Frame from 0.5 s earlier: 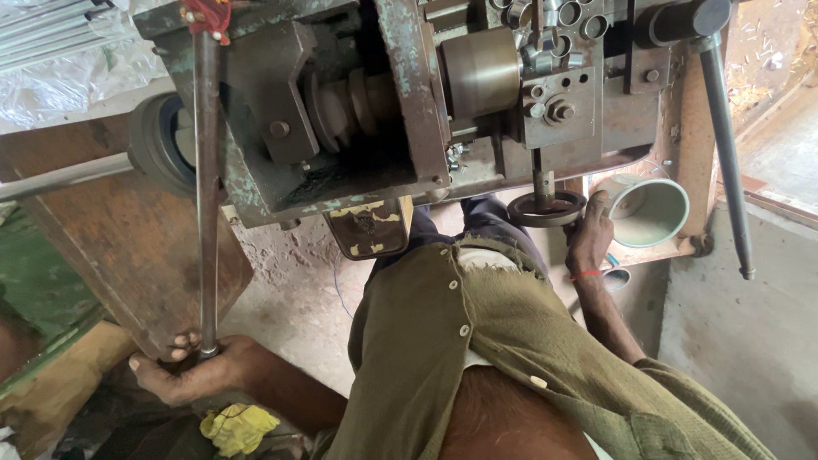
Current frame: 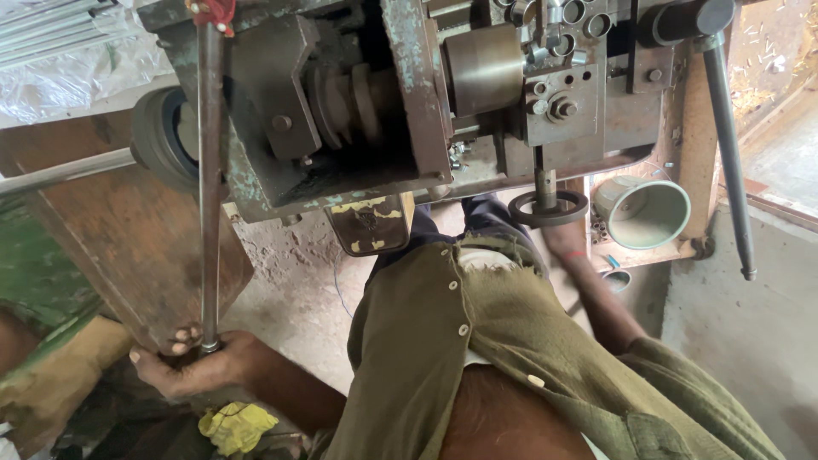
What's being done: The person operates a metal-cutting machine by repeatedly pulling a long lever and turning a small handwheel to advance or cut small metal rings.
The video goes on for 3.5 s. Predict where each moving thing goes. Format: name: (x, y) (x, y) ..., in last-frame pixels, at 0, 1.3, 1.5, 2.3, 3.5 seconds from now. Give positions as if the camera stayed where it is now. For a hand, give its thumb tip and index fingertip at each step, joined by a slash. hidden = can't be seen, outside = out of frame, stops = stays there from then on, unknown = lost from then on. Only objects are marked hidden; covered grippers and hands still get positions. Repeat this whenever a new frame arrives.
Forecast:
left hand: (173, 341)/(138, 353) (137, 364)/(127, 356) (135, 365)/(155, 355) (172, 333)/(139, 355) (138, 370)/(152, 351)
right hand: (534, 207)/(535, 210) (574, 208)/(552, 214) (603, 197)/(566, 200) (562, 207)/(556, 217) (562, 213)/(543, 229)

